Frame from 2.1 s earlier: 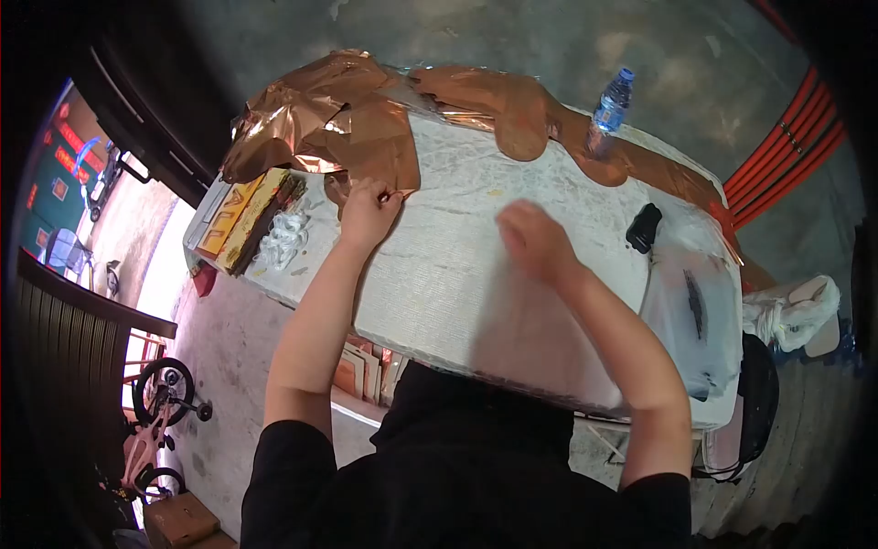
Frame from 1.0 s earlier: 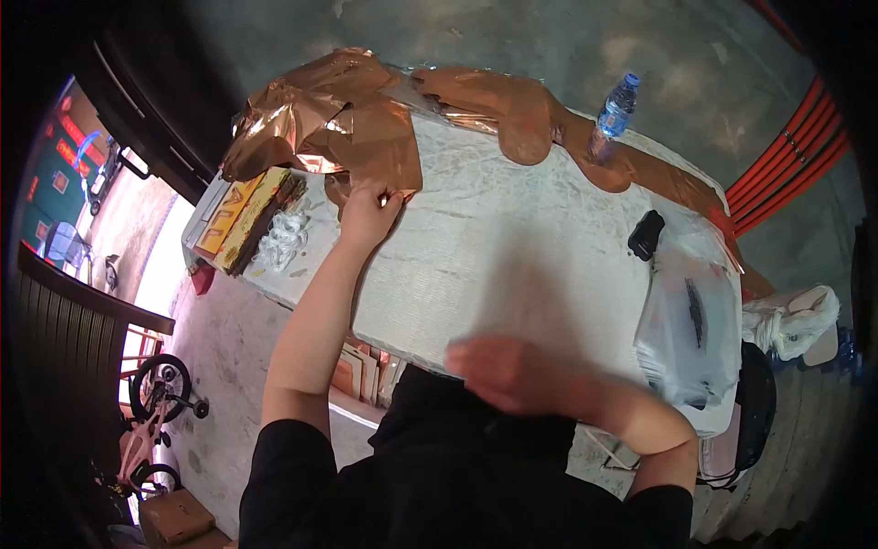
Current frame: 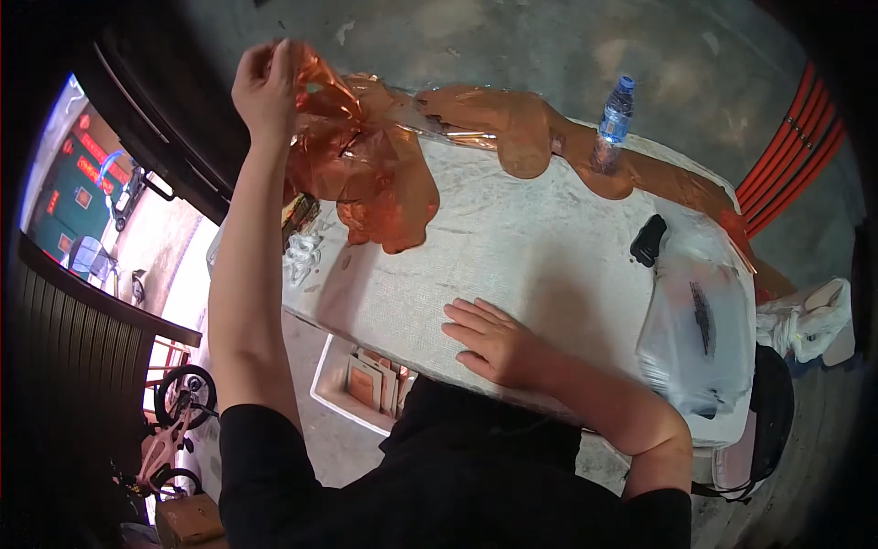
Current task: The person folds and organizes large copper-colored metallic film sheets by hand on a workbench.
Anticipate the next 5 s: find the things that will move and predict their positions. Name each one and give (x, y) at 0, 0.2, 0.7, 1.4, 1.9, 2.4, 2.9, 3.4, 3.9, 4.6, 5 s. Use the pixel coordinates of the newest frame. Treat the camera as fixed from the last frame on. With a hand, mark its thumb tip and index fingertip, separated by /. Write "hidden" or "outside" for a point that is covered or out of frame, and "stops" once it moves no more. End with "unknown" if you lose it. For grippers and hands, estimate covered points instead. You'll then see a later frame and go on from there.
copper foil letter A balloon: (336, 130) (369, 115) (492, 225) (490, 252) (471, 271) (484, 291) stops
left hand: (288, 46)/(286, 49) (386, 44)/(378, 36) (555, 364)/(561, 341) (405, 224)/(399, 196) (403, 223)/(405, 189) (476, 251)/(478, 228) (473, 243)/(478, 225) stops
right hand: (466, 357)/(451, 327) (465, 353)/(453, 326) (575, 229)/(557, 218) (571, 261)/(603, 206) (521, 303)/(528, 253) (541, 289)/(545, 260) (497, 163)/(506, 144) (512, 146)/(517, 145) (480, 140)/(488, 135) (478, 130)/(501, 133) (481, 121)/(491, 131)

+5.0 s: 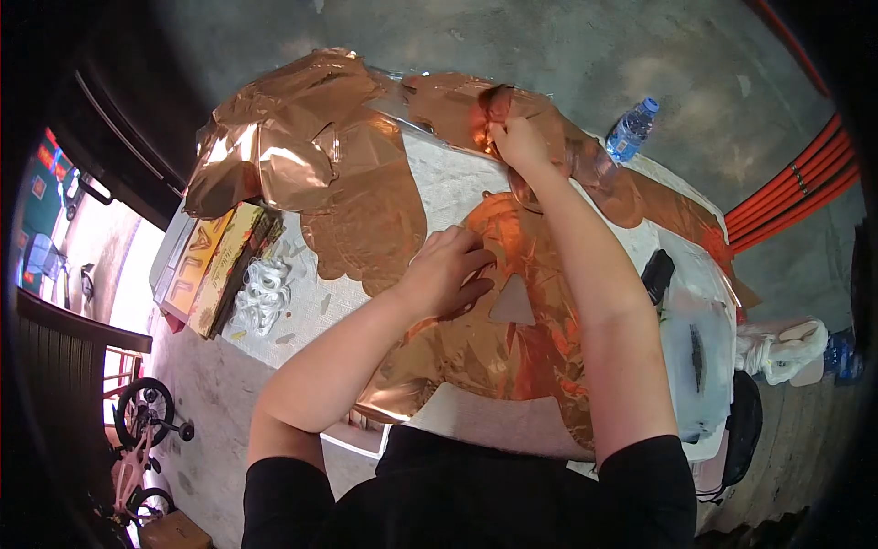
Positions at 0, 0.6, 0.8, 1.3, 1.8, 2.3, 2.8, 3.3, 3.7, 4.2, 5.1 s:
copper foil letter F balloon: (494, 115) (490, 117) (493, 116) (491, 123) (595, 86) (672, 118) (505, 333) (519, 335) (501, 325) stops
left hand: (484, 282)/(490, 265) (483, 286)/(489, 263) (483, 285)/(490, 263) (483, 286)/(490, 263) (485, 285)/(488, 265) (487, 290)/(494, 267) (487, 307)/(495, 276) (476, 305)/(481, 281) (446, 276)/(451, 252) (447, 274)/(450, 250) (469, 262)/(473, 242)
right hand: (490, 125)/(498, 138) (480, 118)/(488, 130) (493, 112)/(494, 121) (484, 130)/(488, 122) (610, 48)/(607, 43) (703, 120)/(684, 93) (523, 475)/(491, 457) (499, 327)/(512, 279) (474, 325)/(483, 272) (469, 316)/(478, 265) (466, 325)/(478, 272)

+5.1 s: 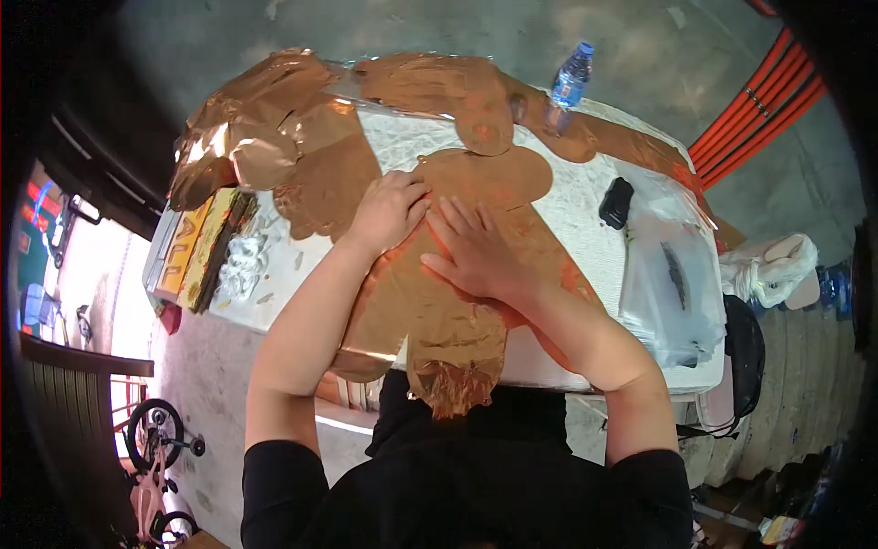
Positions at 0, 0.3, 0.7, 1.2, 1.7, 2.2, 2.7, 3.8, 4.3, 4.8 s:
copper foil letter F balloon: (462, 268) (472, 248) stops
copper foil letter L balloon: (639, 148) (639, 148) (639, 148) (639, 148) (654, 154) (657, 158) (665, 163) (460, 268) (463, 275) (499, 308)
right hand: (428, 260)/(434, 211) (490, 185)/(492, 163) (563, 153)/(565, 155) (559, 133)/(564, 134) (584, 142)/(588, 130) (598, 148)/(605, 149) (628, 132)/(629, 136) (511, 318)/(486, 319) (453, 299)/(442, 249) (522, 347)/(524, 299)

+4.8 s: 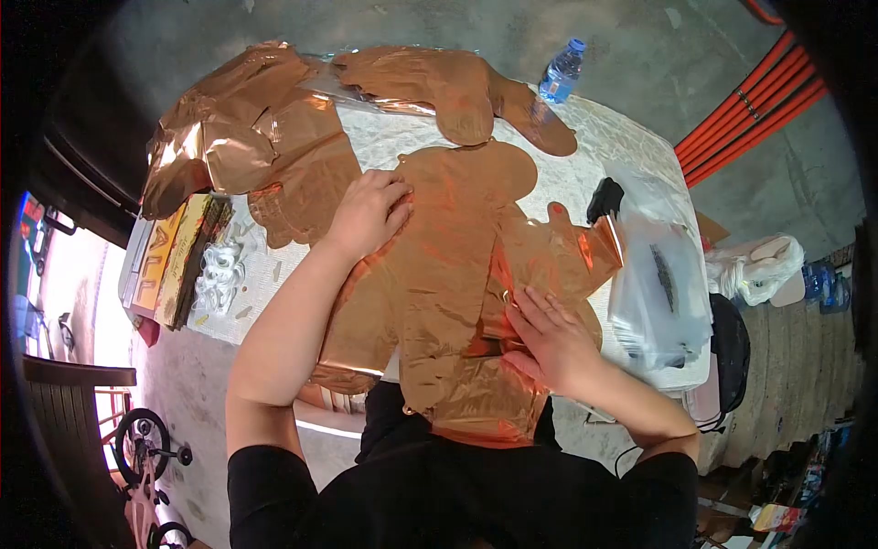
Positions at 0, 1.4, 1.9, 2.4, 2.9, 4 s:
copper foil letter L balloon: (487, 316) (454, 305) (441, 302) (468, 282) (455, 280) (438, 279)
left hand: (405, 207)/(406, 189) (405, 208)/(406, 190) (403, 209)/(406, 190) (393, 209)/(400, 190) (398, 207)/(404, 186) (293, 216)/(292, 197)
right hand: (513, 356)/(513, 307) (452, 371)/(424, 329) (503, 229)/(506, 216) (500, 185)/(501, 155) (439, 243)/(450, 195) (434, 244)/(444, 194)

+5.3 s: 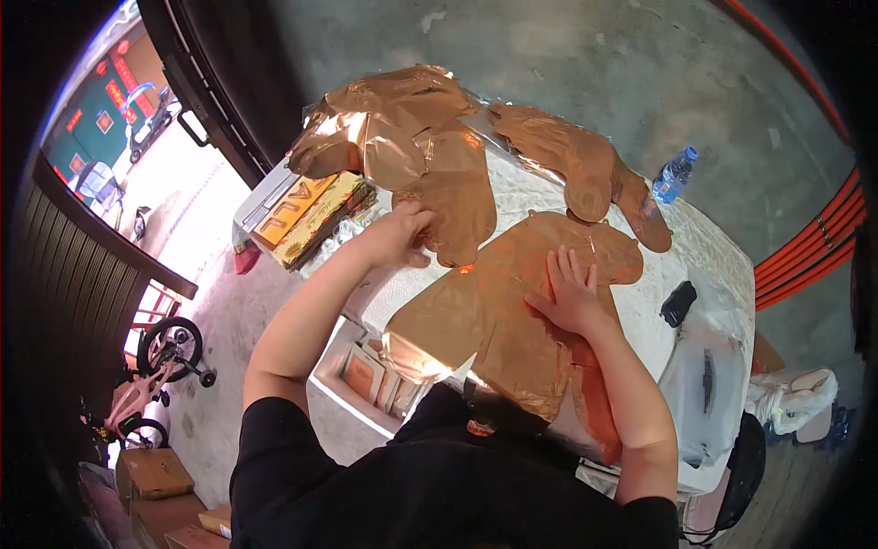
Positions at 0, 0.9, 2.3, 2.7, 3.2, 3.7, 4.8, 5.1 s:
bunch of copper foil balloons: (409, 151) (395, 128) (383, 128) (362, 134) (375, 160) stops
clear plastic pack of copper foil: hidden (469, 114) (469, 114) (469, 114) (419, 106) (438, 86) (482, 84) (481, 85)
left hand: (422, 262)/(433, 221) (400, 154)/(395, 144) (415, 199)/(422, 163) (382, 148)/(385, 152) (382, 163)/(382, 165) stops
right hand: (529, 299)/(555, 253) (535, 269)/(555, 227) (431, 147)/(426, 138) (394, 183)/(392, 176) (445, 143)/(453, 136) (480, 103)/(476, 108) (537, 102)/(531, 104) (538, 104)/(533, 104)

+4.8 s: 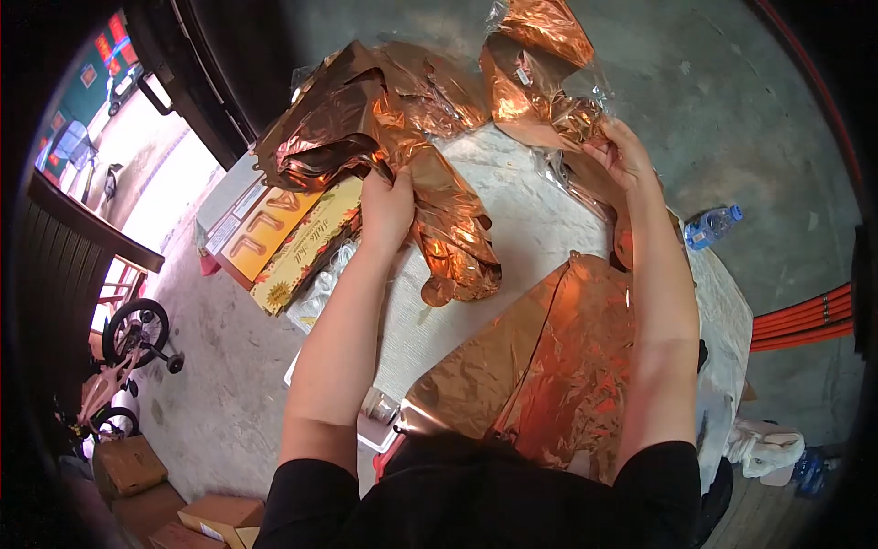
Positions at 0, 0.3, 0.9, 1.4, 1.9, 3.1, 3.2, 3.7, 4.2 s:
clear plastic pack of copper foil: (539, 80) (538, 79) (545, 87) (554, 98) (559, 101) (520, 76) (531, 84) (549, 98) (546, 99)
right hand: (604, 121)/(596, 120) (605, 123)/(597, 121) (606, 125)/(600, 125) (610, 134)/(602, 132) (615, 136)/(606, 132) (561, 89)/(552, 85) (578, 107)/(570, 102) (584, 142)/(580, 132) (584, 143)/(577, 133)

